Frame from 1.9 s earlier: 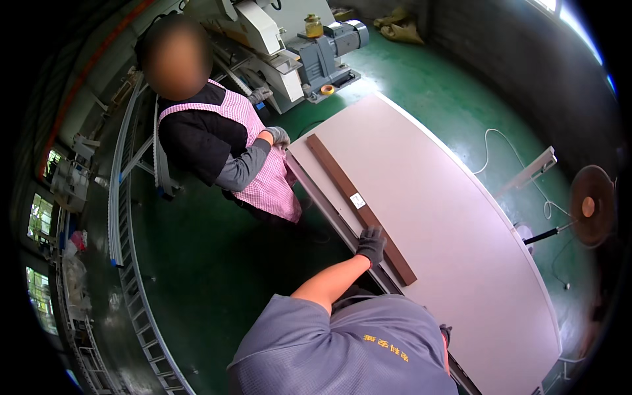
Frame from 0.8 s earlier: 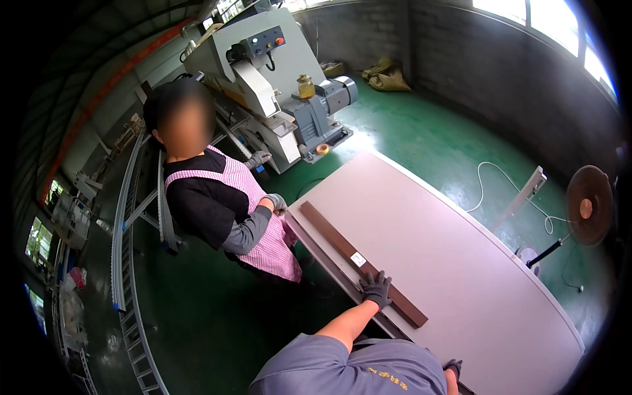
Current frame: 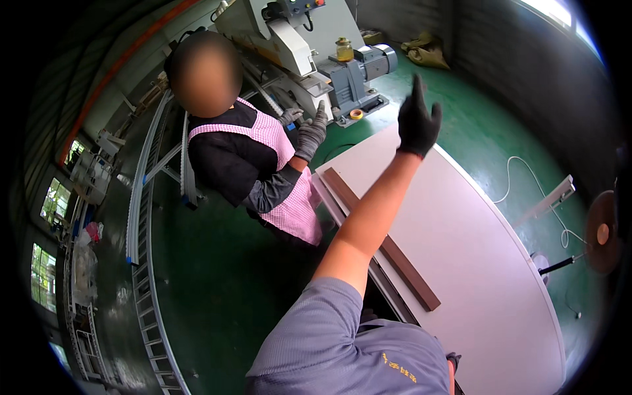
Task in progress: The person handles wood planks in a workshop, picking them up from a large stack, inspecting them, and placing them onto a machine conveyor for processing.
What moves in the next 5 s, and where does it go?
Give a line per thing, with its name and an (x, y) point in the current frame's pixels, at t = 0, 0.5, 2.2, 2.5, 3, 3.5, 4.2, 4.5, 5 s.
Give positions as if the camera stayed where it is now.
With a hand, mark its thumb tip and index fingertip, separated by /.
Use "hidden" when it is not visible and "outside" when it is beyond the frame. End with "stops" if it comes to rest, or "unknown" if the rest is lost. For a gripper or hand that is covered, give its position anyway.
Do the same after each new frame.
long dark brown wood plank: hidden hidden (363, 95) (363, 95) (363, 95) (363, 95) (423, 135) (428, 111) (402, 121)
left hand: (436, 108)/(414, 76) (400, 277)/(399, 262) (400, 276)/(400, 264) (406, 269)/(407, 247) (414, 210)/(406, 199) (416, 242)/(403, 232) (455, 205)/(454, 208) (460, 200)/(463, 204) (475, 231)/(477, 236)
right hand: (436, 358)/(455, 352) (451, 352)/(459, 355) (432, 358)/(454, 352) (432, 359)/(454, 354) (436, 356)/(454, 351) (439, 355)/(454, 351) (466, 314)/(481, 299) (476, 274)/(490, 252) (487, 271)/(499, 249)

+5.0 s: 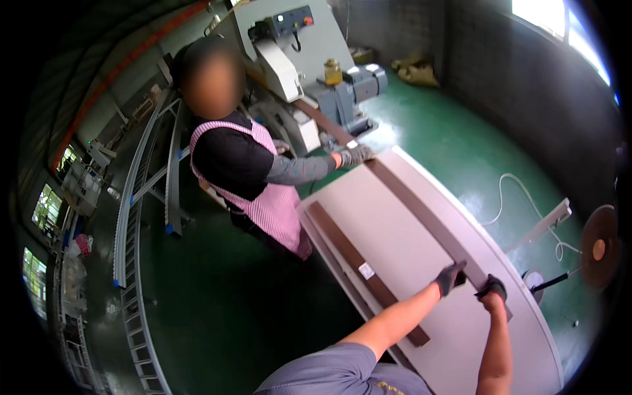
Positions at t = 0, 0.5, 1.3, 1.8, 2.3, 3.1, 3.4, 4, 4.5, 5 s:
long dark brown wood plank: (393, 184) (407, 199) (444, 270) (517, 330) (505, 352) outside (513, 385) (485, 345) (469, 373) (441, 389)
left hand: (469, 264)/(470, 268) (441, 239)/(443, 240) (417, 249)/(430, 257) (517, 272)/(538, 282) (487, 230)/(494, 222) (473, 196)/(476, 193) (438, 225)/(441, 219) (441, 322)/(447, 322) (421, 287)/(432, 285) (430, 296)/(438, 283)
right hand: (480, 303)/(493, 280) (487, 344)/(496, 331) outside outside unknown

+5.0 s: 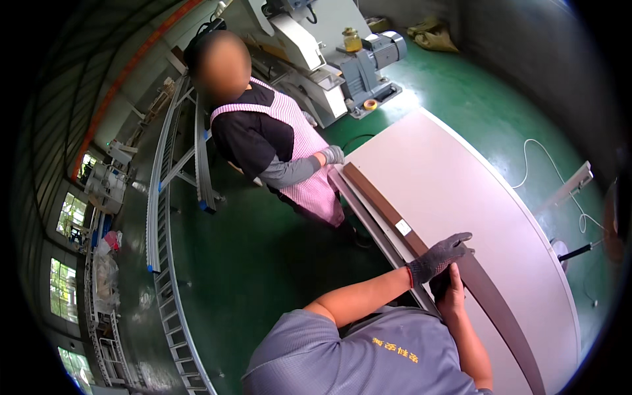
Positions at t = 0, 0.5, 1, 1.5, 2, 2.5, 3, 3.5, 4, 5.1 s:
long dark brown wood plank: (504, 321) (500, 321) (478, 285) (484, 273) (486, 276) (472, 267) (467, 218) (493, 264) (517, 333) (524, 357)
left hand: (464, 252)/(471, 239) (455, 245)/(458, 230) (390, 175)/(387, 161) (430, 210)/(430, 191) (449, 242)/(451, 205) (432, 221)/(433, 194) (460, 208)/(471, 193) (499, 297)/(509, 281) (449, 170)/(459, 167) (443, 133)/(462, 139)
right hand: (455, 266)/(442, 264) (476, 297)/(463, 296) (523, 369)/(518, 368) (529, 364)/(519, 370) (519, 349)/(513, 345) (509, 335)/(502, 331) (532, 365)/(521, 365) (512, 344)/(514, 338) unknown

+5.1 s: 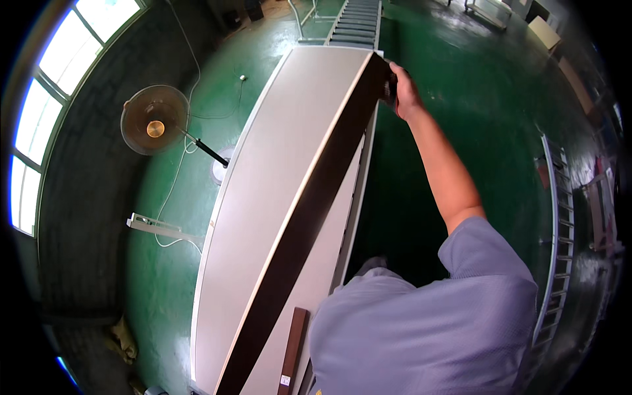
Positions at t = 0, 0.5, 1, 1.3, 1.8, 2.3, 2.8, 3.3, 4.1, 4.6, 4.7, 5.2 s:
long dark brown wood plank: (301, 227) (327, 239) (290, 299) (277, 309) (230, 279) (227, 282) (227, 282) (227, 282) hidden hidden hidden hidden
left hand: outside/(197, 389) outside/(208, 394) (252, 346)/(252, 335) (262, 334)/(263, 329) (230, 297)/(234, 292) (372, 314)/(373, 316) (386, 345)/(390, 343) (436, 362)/(439, 360) (498, 322)/(499, 320) (523, 352)/(523, 350) (521, 358)/(522, 356) outside
right hand: (390, 63)/(378, 66) (393, 90)/(393, 99) (327, 240)/(322, 236) (340, 232)/(313, 225) (276, 173)/(260, 178) (332, 235)/(318, 223) (344, 245)/(337, 232) (379, 320)/(371, 318) outside outside outside outside

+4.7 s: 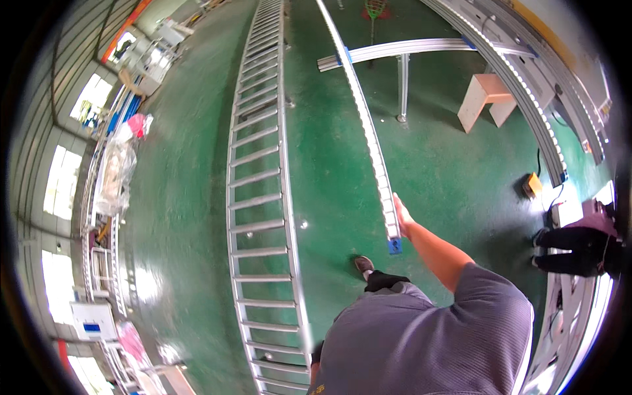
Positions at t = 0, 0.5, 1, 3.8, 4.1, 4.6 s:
left hand: (327, 338)/(328, 341) (272, 244)/(275, 247) (263, 152)/(266, 156) (270, 13)/(270, 15) (276, 0)/(276, 1) outside
right hand: (395, 192)/(380, 202) (395, 143)/(397, 154) (367, 77)/(371, 86) outside outside outside

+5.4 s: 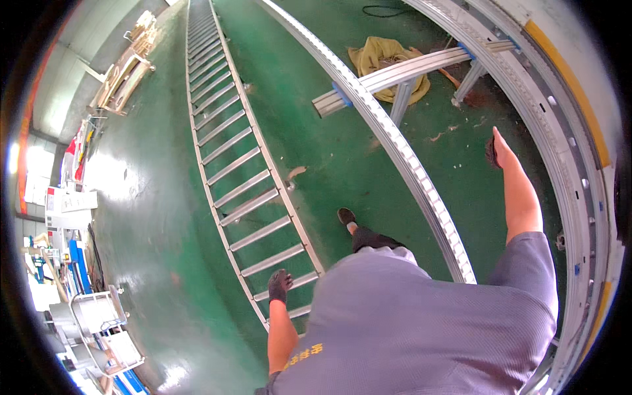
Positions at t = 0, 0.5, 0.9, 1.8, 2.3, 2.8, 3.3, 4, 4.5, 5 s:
left hand: (283, 272)/(285, 273) (250, 239)/(251, 243) (212, 112)/(214, 117) (215, 64)/(217, 66) (211, 43)/(210, 45) (203, 32)/(203, 35) (192, 16)/(192, 16) (199, 2)/(199, 2) outside outside
right hand: (493, 128)/(487, 142) (408, 159)/(409, 175) (361, 75)/(370, 93) outside outside outside outside outside outside outside

